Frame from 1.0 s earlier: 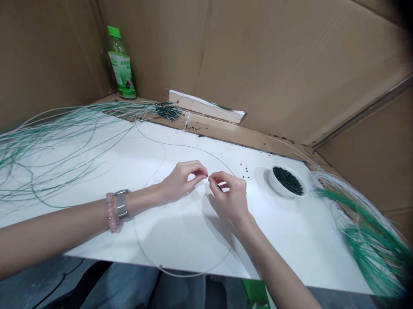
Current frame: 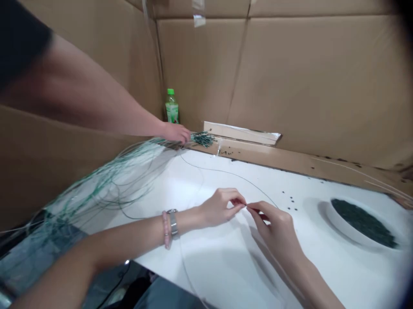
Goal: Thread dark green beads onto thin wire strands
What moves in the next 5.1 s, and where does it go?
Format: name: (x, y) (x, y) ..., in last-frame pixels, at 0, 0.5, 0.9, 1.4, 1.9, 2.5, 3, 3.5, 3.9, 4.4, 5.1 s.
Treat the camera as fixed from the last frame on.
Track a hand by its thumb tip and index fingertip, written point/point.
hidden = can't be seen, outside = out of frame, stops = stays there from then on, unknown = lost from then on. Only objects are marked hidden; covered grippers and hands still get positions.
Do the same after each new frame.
thin wire strand with dark green beads: (259, 215) (261, 210) (267, 208) (270, 202) (270, 201) (267, 202) (271, 202) (282, 202) (267, 210) (266, 222) (265, 220)
left hand: (243, 206)/(246, 208) (247, 203)/(249, 206) (253, 200)/(250, 204) (255, 195)/(256, 198) (257, 194)/(255, 199) (263, 171)/(254, 174) (282, 192)/(279, 187) (284, 177)/(280, 172) (252, 194)/(246, 196) (250, 201)/(248, 201) (250, 204)/(249, 203)
right hand: (252, 209)/(246, 212) (251, 203)/(250, 204) (254, 200)/(250, 203) (260, 196)/(255, 196) (262, 193)/(256, 199) (257, 188)/(253, 191) (258, 190)/(256, 193) (269, 191)/(265, 195) (258, 201)/(254, 203) (254, 207)/(251, 210) (253, 208)/(251, 209)

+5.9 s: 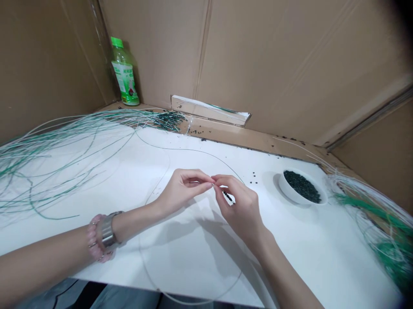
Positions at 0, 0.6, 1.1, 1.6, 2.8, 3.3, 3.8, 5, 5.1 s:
thin wire strand with dark green beads: (228, 197) (230, 191) (228, 195) (228, 201) (227, 190) (242, 182) (245, 182) (229, 201) (229, 200)
left hand: (214, 185)/(216, 185) (212, 182)/(211, 183) (213, 183)/(212, 185) (212, 185)/(213, 187) (213, 176)/(209, 182) (258, 185)/(255, 182) unknown
right hand: (218, 188)/(212, 190) (221, 183)/(216, 185) (222, 185)/(217, 190) (219, 186)/(211, 191) (216, 182)/(211, 185) (231, 173)/(229, 174) (234, 174)/(230, 176) (215, 190)/(216, 192) (216, 191)/(216, 192)

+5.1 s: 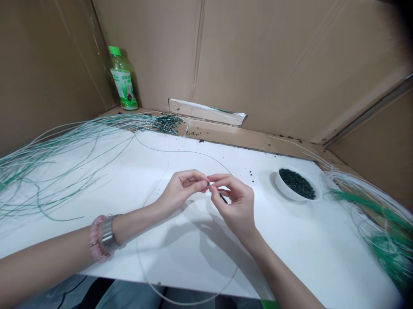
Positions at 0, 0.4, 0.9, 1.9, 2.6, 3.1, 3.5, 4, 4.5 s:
left hand: (211, 183)/(210, 184) (209, 182)/(211, 184) (209, 182)/(210, 185) (209, 182)/(210, 185) (209, 182)/(208, 187) (208, 182)/(207, 185) (207, 184)/(208, 188) (205, 187)/(206, 189) (202, 188)/(203, 193)

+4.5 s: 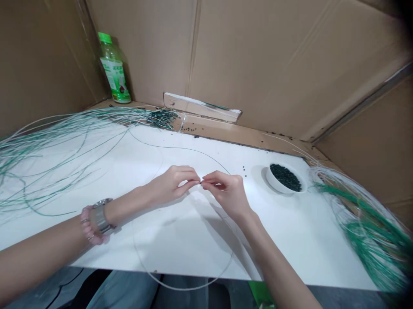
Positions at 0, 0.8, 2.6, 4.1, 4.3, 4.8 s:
thin wire strand with dark green beads: (217, 185) (214, 182) (232, 174) (214, 190) (214, 195) (214, 190)
left hand: (197, 181)/(199, 187) (199, 178)/(195, 183) (244, 165)/(240, 163) (202, 184)/(198, 176) (200, 182)/(198, 174) (202, 182)/(196, 170)
right hand: (204, 184)/(201, 183) (204, 178)/(201, 181) (222, 166)/(221, 168) (206, 183)/(205, 189) (206, 184)/(204, 190) (204, 181)/(202, 187)

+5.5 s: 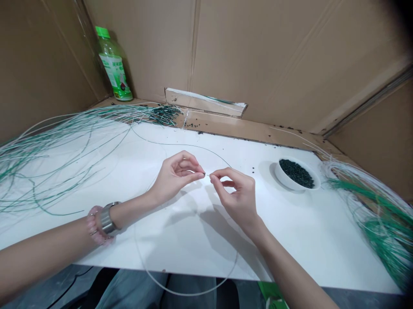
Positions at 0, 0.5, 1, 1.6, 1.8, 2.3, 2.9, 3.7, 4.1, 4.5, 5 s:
left hand: (206, 176)/(195, 167) (206, 177)/(197, 168) (206, 177)/(196, 168) (207, 180)/(198, 171) (207, 179)/(198, 172) (205, 177)/(193, 171) (201, 180)/(196, 177) (201, 181)/(199, 180) (201, 181)/(196, 178) (203, 176)/(188, 168) (205, 177)/(192, 169)
right hand: (213, 178)/(210, 181) (211, 179)/(208, 183) (212, 178)/(209, 182) (211, 179)/(207, 183) (212, 178)/(208, 183) (213, 179)/(210, 184) (212, 181)/(207, 187) (211, 182)/(207, 187) (210, 181)/(205, 187) (209, 179)/(209, 171) (206, 180)/(208, 171)

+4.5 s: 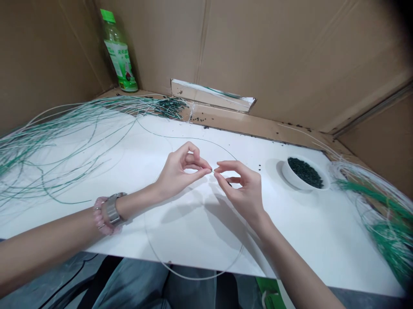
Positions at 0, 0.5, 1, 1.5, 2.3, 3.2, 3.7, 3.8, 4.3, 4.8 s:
thin wire strand with dark green beads: (228, 183) (227, 182) (226, 180) (236, 171) (257, 165) hidden hidden hidden hidden hidden
left hand: (210, 171)/(195, 162) (212, 172)/(198, 163) (214, 170)/(198, 164) (228, 138)/(221, 138) (262, 169)/(262, 167) unknown
right hand: (217, 174)/(216, 166) (213, 175)/(215, 166) (217, 174)/(212, 172) (227, 164)/(224, 166) (251, 154)/(243, 158) unknown

